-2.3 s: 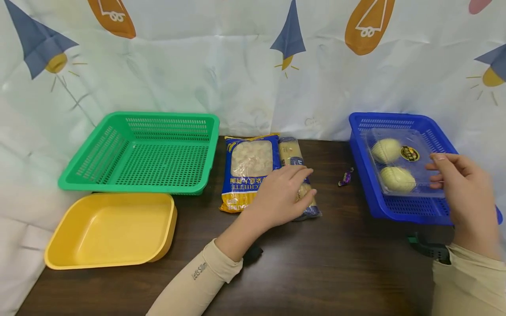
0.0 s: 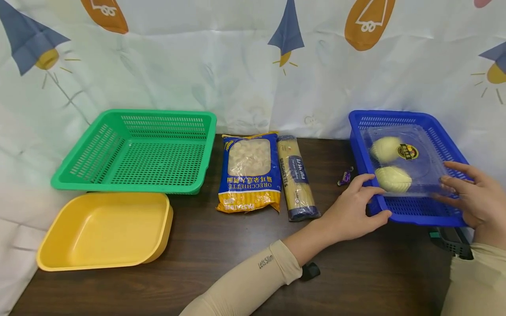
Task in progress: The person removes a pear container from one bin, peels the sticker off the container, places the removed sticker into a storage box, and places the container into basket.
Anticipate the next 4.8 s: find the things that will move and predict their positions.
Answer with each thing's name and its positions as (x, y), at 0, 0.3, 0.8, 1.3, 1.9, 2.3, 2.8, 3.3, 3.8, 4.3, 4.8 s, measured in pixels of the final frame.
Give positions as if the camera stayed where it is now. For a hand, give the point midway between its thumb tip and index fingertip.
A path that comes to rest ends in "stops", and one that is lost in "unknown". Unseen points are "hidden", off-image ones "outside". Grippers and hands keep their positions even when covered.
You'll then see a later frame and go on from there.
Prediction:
clear plastic container of two pears: (404, 162) (406, 161) (412, 155) (421, 151) (418, 153) (408, 160) (387, 175) (365, 179) (329, 182) (299, 211) (280, 237)
round black and yellow sticker: (408, 152) (410, 151) (418, 146) (430, 139) (429, 137) (417, 143) (396, 156) (372, 159) (334, 162) (303, 190) (283, 219)
left hand: (383, 204) (382, 203) (382, 203) (382, 202) (374, 178) (351, 151) (333, 146) (312, 151) (280, 167) (245, 205) (226, 236)
right hand: (442, 166) (445, 163) (452, 162) (466, 160) (474, 158) (461, 159) (443, 166) (417, 163) (373, 161) (340, 179) (314, 196)

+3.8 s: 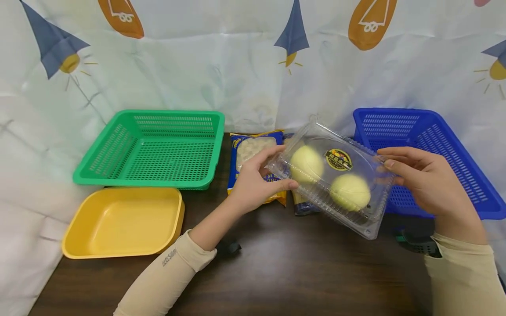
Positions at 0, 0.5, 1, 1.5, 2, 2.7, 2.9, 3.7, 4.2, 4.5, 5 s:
clear plastic container of two pears: (332, 178) (303, 206) (285, 231) (274, 240) (271, 239) (268, 239) stops
round black and yellow sticker: (338, 160) (308, 187) (288, 214) (273, 230) (270, 228) (268, 229) (268, 229) (268, 229) (269, 230) stops
left hand: (285, 164) (252, 200) (234, 229) (223, 242) (221, 242) (219, 242) (219, 241) (222, 248) stops
right hand: (377, 159) (344, 176) (319, 192) (299, 204) (294, 203) (286, 204) (288, 202) (265, 234) (262, 234) stops

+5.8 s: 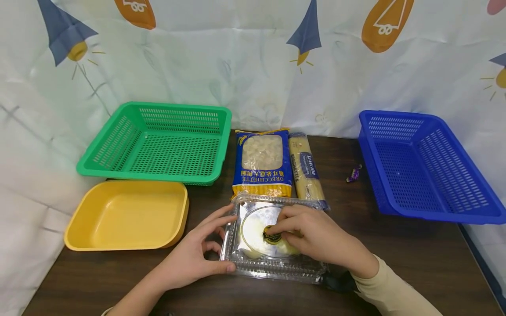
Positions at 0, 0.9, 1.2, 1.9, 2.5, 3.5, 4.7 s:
round black and yellow sticker: (272, 234) (270, 220) (265, 208) (231, 175) (197, 170) (152, 206) (160, 219)
left hand: (228, 244) (188, 227) (151, 217) (92, 213) (86, 224) (80, 224) (80, 220)
right hand: (267, 237) (265, 221) (258, 209) (224, 173) (188, 169) (142, 204) (131, 212)

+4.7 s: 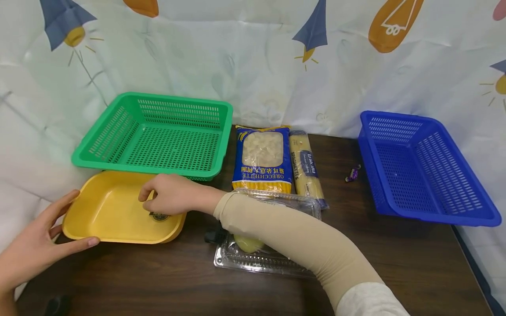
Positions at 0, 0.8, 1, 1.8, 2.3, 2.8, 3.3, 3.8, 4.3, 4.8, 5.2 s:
left hand: (76, 214) (74, 214) (73, 215) (71, 211) (86, 206) (100, 208) (159, 214) (218, 220) (221, 232) stops
right hand: (130, 206) (136, 198) (149, 194) (209, 184) (243, 188) (278, 194) (309, 203) (311, 219) (312, 236) stops

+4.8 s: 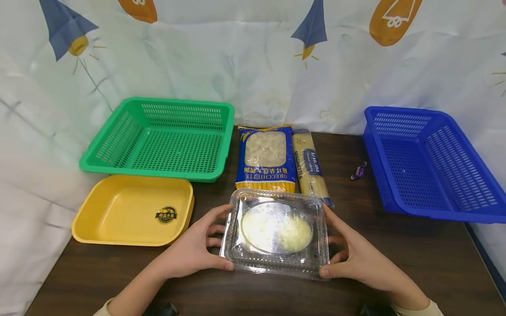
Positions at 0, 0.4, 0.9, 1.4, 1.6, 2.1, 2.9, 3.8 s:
clear plastic container of two pears: (275, 232) (274, 231) (276, 225) (261, 204) (250, 192) (223, 164) (182, 136) (163, 131)
left hand: (225, 236) (223, 236) (222, 231) (203, 207) (191, 198) (159, 172) (122, 141) (112, 134)
right hand: (316, 236) (316, 235) (319, 227) (308, 204) (299, 194) (273, 162) (223, 130) (192, 111)

